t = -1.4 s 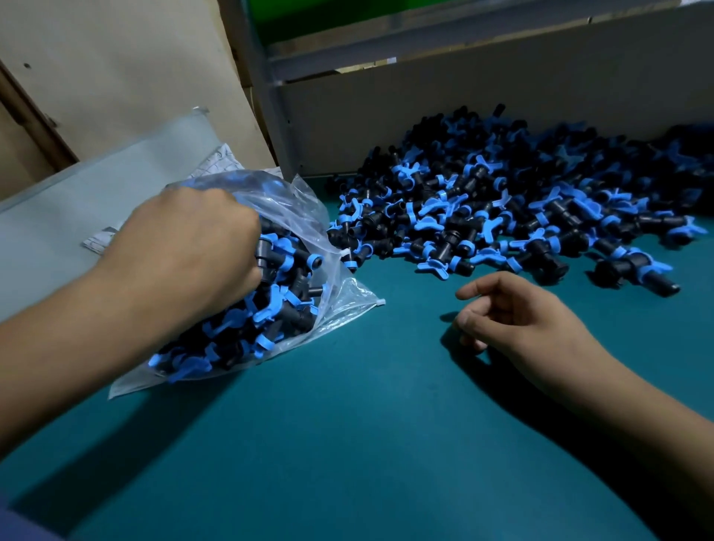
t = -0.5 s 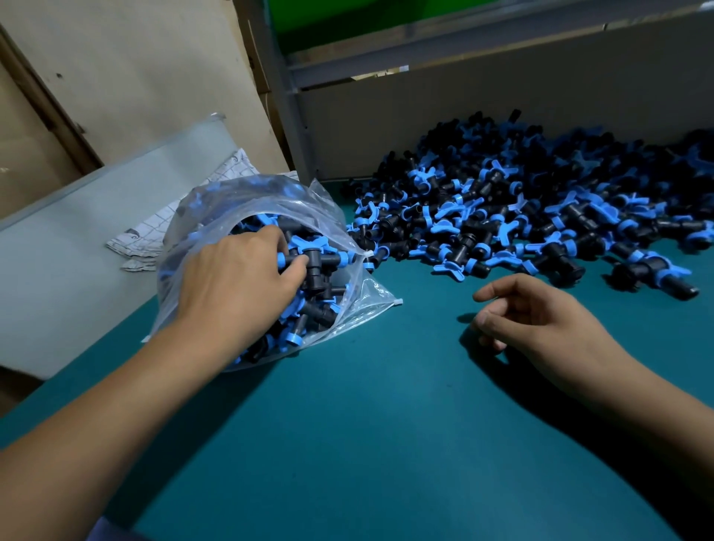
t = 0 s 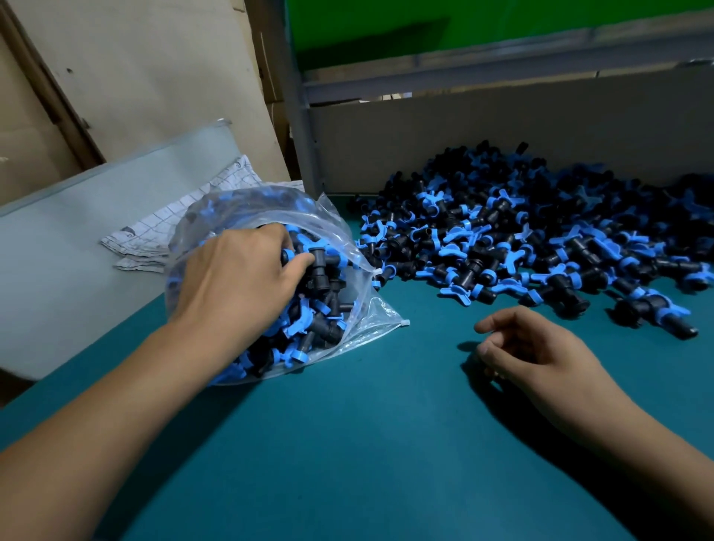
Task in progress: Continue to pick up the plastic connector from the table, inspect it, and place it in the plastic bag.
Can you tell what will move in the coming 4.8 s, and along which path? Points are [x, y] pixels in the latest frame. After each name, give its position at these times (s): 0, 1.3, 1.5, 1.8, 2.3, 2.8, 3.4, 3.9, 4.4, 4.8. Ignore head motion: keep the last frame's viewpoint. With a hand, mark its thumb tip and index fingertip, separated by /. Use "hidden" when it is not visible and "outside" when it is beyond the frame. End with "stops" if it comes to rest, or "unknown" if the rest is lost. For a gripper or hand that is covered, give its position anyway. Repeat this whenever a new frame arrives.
clear zip bag of connectors: [273, 284] [245, 272] [246, 274] [247, 276] [256, 274] [255, 270] [267, 283] stops
black and blue plastic connector: [653, 312] [653, 312] [653, 312] [653, 312] [653, 312] [653, 312] [653, 312] [560, 307] [538, 319] [540, 322]
left hand: [310, 246]/[278, 257] [341, 266]/[319, 260] [331, 264]/[311, 266] [337, 281]/[314, 274] [333, 259]/[328, 247] [314, 261]/[294, 266] [334, 247]/[302, 279] [468, 303]/[462, 304] [508, 352]/[522, 318] [513, 356]/[518, 336]
right hand: [479, 345]/[480, 335] [389, 288]/[391, 284] [378, 282]/[382, 279] [357, 284]/[358, 281] [391, 282]/[389, 279] [383, 274]/[383, 272] [410, 287]/[409, 277] [564, 364]/[554, 335] [556, 351]/[577, 317] [551, 333]/[578, 313]

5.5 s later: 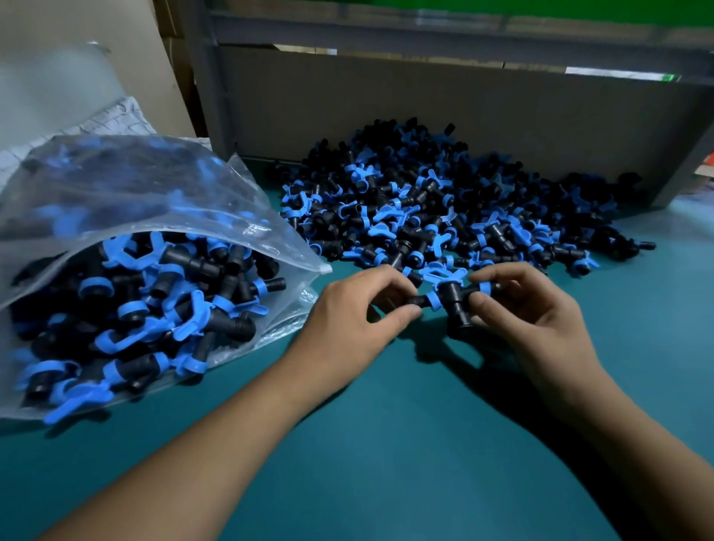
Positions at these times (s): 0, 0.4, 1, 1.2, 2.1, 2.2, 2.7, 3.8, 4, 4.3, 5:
black and blue plastic connector: [453, 303] [445, 305] [440, 296] [443, 306] [271, 339] [159, 323] [143, 251] hidden hidden hidden hidden
black and blue plastic connector: hidden hidden hidden hidden hidden hidden hidden [503, 312] [470, 314] [449, 329] [440, 315]
left hand: [414, 310]/[411, 300] [434, 330]/[424, 290] [413, 288]/[408, 301] [416, 289]/[396, 333] [271, 364]/[258, 374] [176, 347]/[166, 372] [139, 243]/[117, 289] [177, 302]/[129, 256] [281, 321]/[243, 263] [439, 338]/[440, 308] [402, 322]/[406, 302]
right hand: [475, 301]/[474, 285] [472, 300]/[469, 286] [472, 288]/[464, 289] [485, 275]/[483, 320] unknown

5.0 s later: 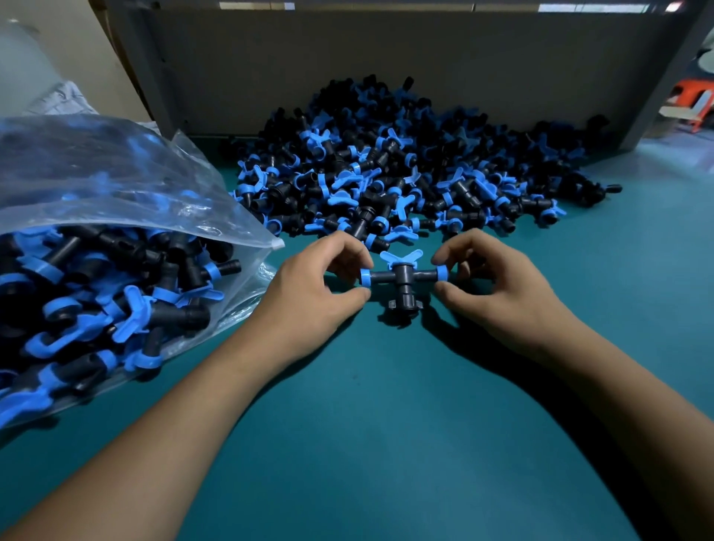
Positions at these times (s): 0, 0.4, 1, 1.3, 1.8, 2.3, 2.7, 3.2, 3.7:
black and blue plastic connector: [404, 279] [399, 277] [334, 329] [34, 347] outside hidden hidden hidden hidden
black and blue plastic connector: [364, 226] [364, 226] [364, 226] [364, 226] [364, 226] [364, 226] [364, 226] [394, 289] [386, 296]
left hand: [365, 290]/[366, 270] [367, 271]/[361, 301] [296, 363]/[283, 339] [34, 434]/outside outside outside [278, 256]/[280, 253] [403, 298]/[390, 280] [396, 309]/[391, 279]
right hand: [439, 288]/[440, 270] [437, 244]/[433, 293] [417, 301]/[410, 271] [425, 287]/[413, 264] [439, 298]/[425, 278] [434, 301]/[407, 289] [430, 293]/[408, 287] [442, 291]/[416, 279] [395, 303]/[395, 277]

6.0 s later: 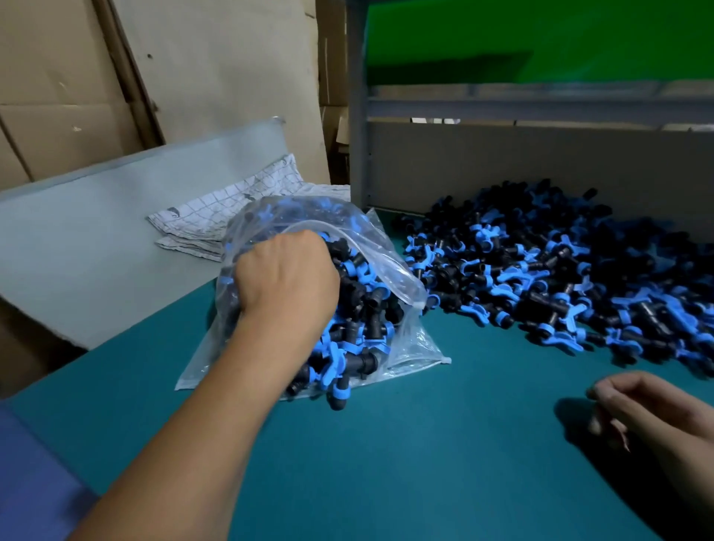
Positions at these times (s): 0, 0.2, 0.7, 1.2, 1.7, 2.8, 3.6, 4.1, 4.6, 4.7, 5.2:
black and blue plastic connector: hidden hidden hidden [553, 310] [553, 310] [552, 351] [519, 430] [563, 392] [568, 388] [565, 386] [575, 391]

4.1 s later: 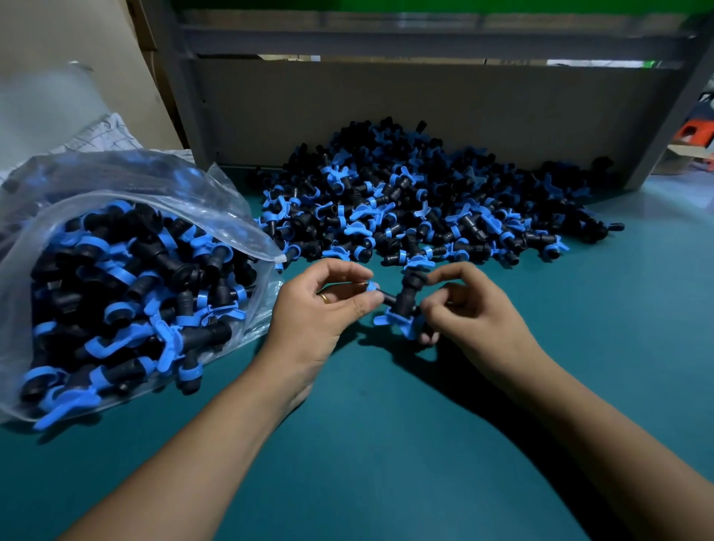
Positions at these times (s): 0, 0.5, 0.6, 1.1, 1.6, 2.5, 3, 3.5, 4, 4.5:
clear zip bag of connectors: [134, 284] [134, 284] [134, 284] [134, 284] [134, 284] [97, 266] [79, 263] [92, 259] [99, 268] [99, 268]
black and blue plastic connector: [404, 306] [407, 300] [404, 299] [412, 302] [373, 336] hidden hidden hidden hidden hidden
left hand: [382, 298]/[370, 277] [383, 308]/[382, 288] [377, 305]/[381, 292] [383, 287]/[373, 321] [357, 347]/[324, 368] [84, 224]/[85, 279] [133, 249]/[120, 273] [173, 237]/[139, 266] [81, 194]/[76, 239] [33, 403]/outside
right hand: [419, 308]/[426, 288] [433, 306]/[436, 290] [431, 307]/[435, 292] [435, 285]/[434, 288] [431, 309]/[431, 285] [122, 172]/[132, 180] [98, 149]/[109, 153] [93, 126]/[108, 136] [154, 188]/[148, 190] [190, 410]/[212, 294]

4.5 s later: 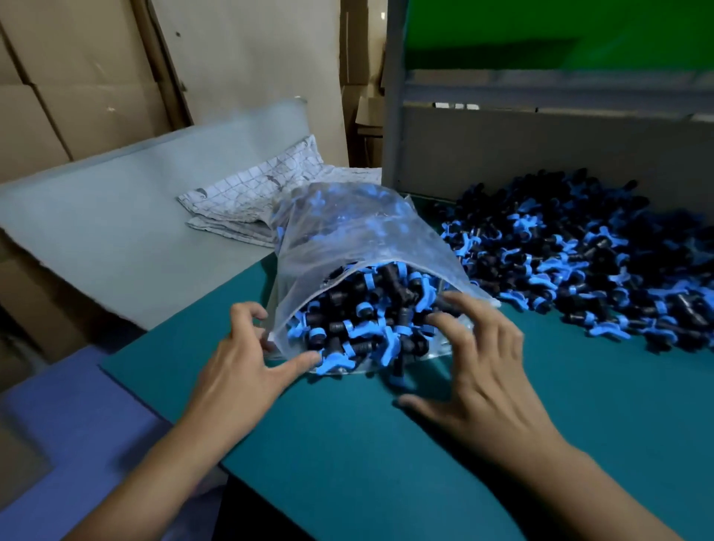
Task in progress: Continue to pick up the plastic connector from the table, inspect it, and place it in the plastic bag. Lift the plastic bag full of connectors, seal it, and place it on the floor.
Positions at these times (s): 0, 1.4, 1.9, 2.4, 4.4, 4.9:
clear zip bag of connectors: [363, 279] [357, 135] [353, 112] [350, 84] [352, 177] [370, 128]
left hand: [321, 355]/[266, 321] [238, 23]/outside unknown
right hand: [402, 397]/[437, 315] [393, 132]/[439, 133] unknown

